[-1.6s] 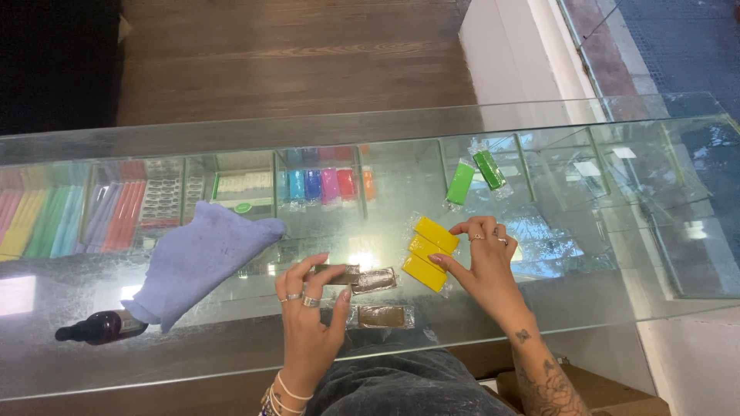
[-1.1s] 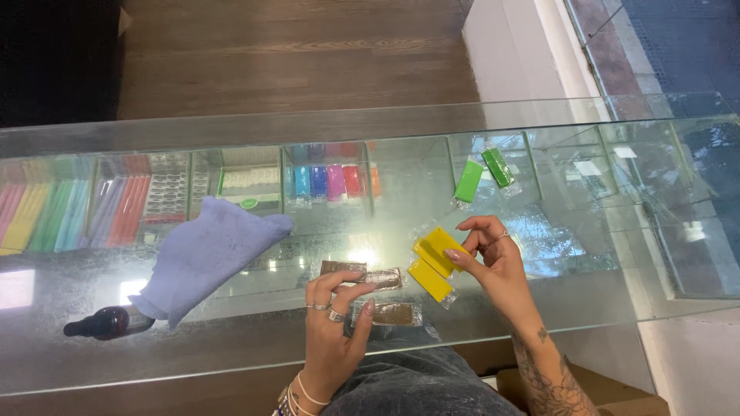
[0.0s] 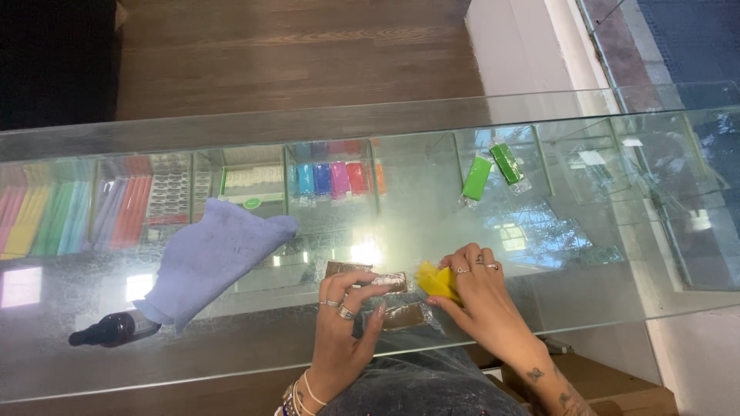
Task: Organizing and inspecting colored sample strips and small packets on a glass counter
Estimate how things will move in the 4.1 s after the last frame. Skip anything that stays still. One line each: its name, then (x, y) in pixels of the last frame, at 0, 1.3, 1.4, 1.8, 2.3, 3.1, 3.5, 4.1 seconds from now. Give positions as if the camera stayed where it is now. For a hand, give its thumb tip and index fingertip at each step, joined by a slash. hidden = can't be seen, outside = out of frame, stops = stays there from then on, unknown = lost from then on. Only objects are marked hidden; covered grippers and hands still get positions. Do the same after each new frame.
stack of yellow packets: (436, 282) (459, 280) (458, 278) (456, 277) (461, 278) (498, 317) (502, 358) (444, 283)
left hand: (381, 305)/(387, 291) (425, 283)/(427, 262) (422, 280)/(425, 259) (425, 279)/(424, 253) (424, 287)/(427, 261) (466, 321)/(461, 294) (476, 362)/(478, 334) (397, 325)/(404, 300)
right hand: (428, 298)/(440, 273) (468, 282)/(465, 259) (467, 279)/(467, 264) (463, 285)/(468, 280) (461, 287)/(476, 273) (465, 309)/(460, 289) (467, 356)/(471, 336) (442, 297)/(434, 275)

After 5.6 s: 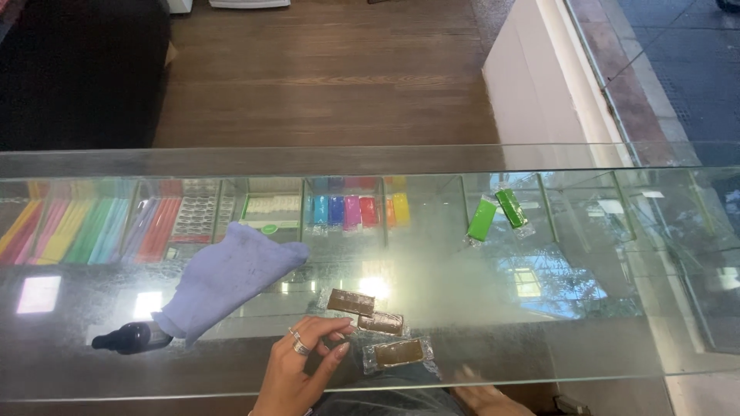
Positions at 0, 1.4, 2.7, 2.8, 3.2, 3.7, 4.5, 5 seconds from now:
light green packet: (482, 220) (482, 220) (401, 314) (401, 312) (413, 313) (413, 319) (433, 309) hidden
dark green packet: (511, 208) (472, 211) (471, 313) (472, 314) (464, 334) (462, 339) (481, 352) (475, 339)
left hand: (345, 345)/(349, 322) (382, 352)/(395, 340) (407, 306)/(428, 328) (408, 304)/(428, 319) (457, 343)/(442, 312) (458, 338)/(421, 306) (434, 308)/(432, 311) (482, 365)/(462, 339)
right hand: (467, 414)/(454, 364) (470, 222)/(492, 204) (475, 298)/(460, 315) (475, 309)/(467, 317) (469, 337)/(468, 343) (463, 350)/(449, 331) (490, 350)/(482, 342) (482, 340)/(471, 331)

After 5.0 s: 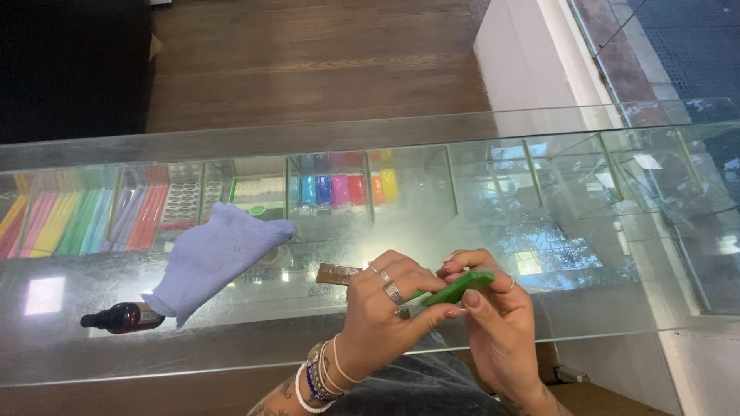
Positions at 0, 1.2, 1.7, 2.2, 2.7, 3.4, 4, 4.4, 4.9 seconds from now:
dark green packet: (458, 288) (460, 333) (454, 327) (443, 322) (438, 318) (460, 327) (458, 334) (460, 336) (438, 364)
left hand: (465, 310)/(446, 288) (447, 343)/(447, 317) (440, 334)/(437, 311) (451, 333)/(449, 309) (447, 326)/(442, 307) (465, 333)/(459, 324) (465, 341)/(417, 342) (453, 348)/(424, 351) (466, 374)/(425, 369)
right hand: (467, 290)/(456, 283) (472, 340)/(474, 322) (464, 339)/(470, 312) (472, 332)/(463, 314) (472, 327)/(461, 309) (479, 304)/(479, 334) (476, 306)/(475, 326) (482, 305)/(479, 323) (446, 352)/(488, 364)

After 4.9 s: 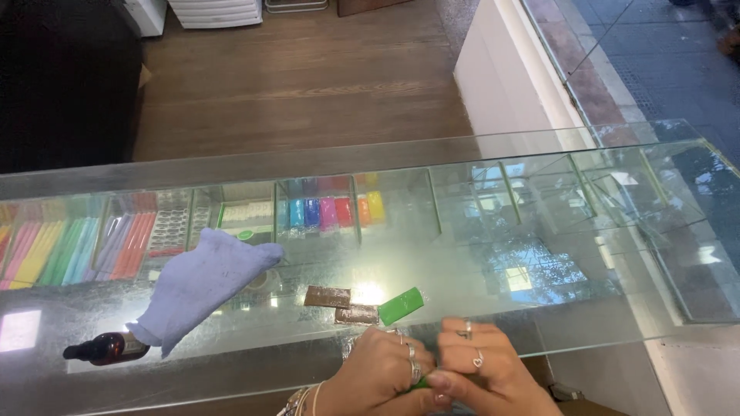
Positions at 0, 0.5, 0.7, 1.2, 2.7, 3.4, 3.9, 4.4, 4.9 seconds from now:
dark green packet: (423, 384) (421, 375) (424, 370) (434, 359) (387, 369) (382, 390) (389, 393) (433, 377) (414, 379)
left hand: (451, 392)/(412, 390) (432, 377)/(428, 405) (429, 379)/(412, 401) unknown
right hand: (431, 370)/(472, 382) (435, 344)/(470, 370) (438, 343)/(473, 369) (447, 338)/(483, 363) (405, 351)/(432, 387) (393, 382)/(424, 391) unknown

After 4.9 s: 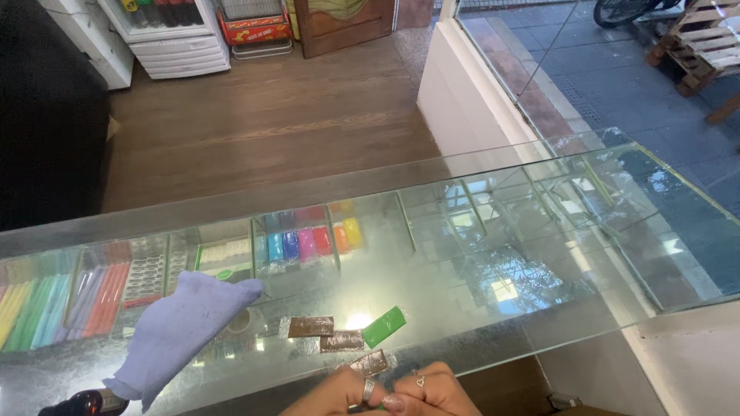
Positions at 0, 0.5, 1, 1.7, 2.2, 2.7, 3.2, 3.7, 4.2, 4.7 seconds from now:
dark green packet: (404, 396) (387, 401) (387, 392) (387, 336) (388, 347) (417, 332) (436, 321) (413, 314) (437, 318) (450, 323)
left hand: (192, 296)/(231, 301) (186, 285)/(226, 302) (177, 287)/(225, 304) (369, 332)/(370, 330) (382, 347)/(375, 339) (408, 328)/(403, 327) (422, 330)/(416, 329) (407, 336)/(404, 321) (436, 346)/(425, 341) (451, 351)/(433, 357)

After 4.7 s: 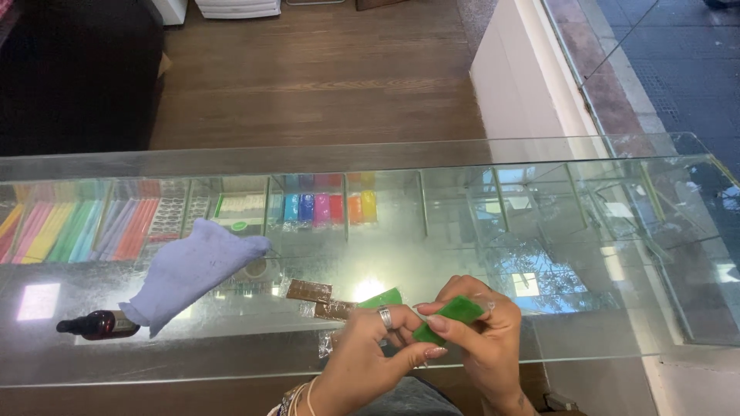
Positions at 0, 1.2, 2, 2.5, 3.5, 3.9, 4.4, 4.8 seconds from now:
light green packet: (383, 300) (383, 300) (383, 300) (383, 300) (383, 300) (383, 300) (384, 303) (401, 285)
dark green packet: (446, 321) (442, 340) (456, 346) (460, 357) (435, 327) (431, 320) (470, 281) (446, 299)
left hand: (442, 348)/(422, 350) (454, 356)/(438, 348) (433, 350)/(398, 352) (430, 361)/(399, 361) (439, 337)/(433, 316) (425, 316)/(424, 316) (389, 310)/(372, 287) (400, 285)/(405, 272)
right hand: (432, 318)/(426, 306) (451, 325)/(422, 318) (428, 359)/(440, 339) (450, 368)/(466, 346) (443, 351)/(460, 318) (434, 331)/(442, 329) (462, 303)/(480, 282) (451, 300)/(445, 299)

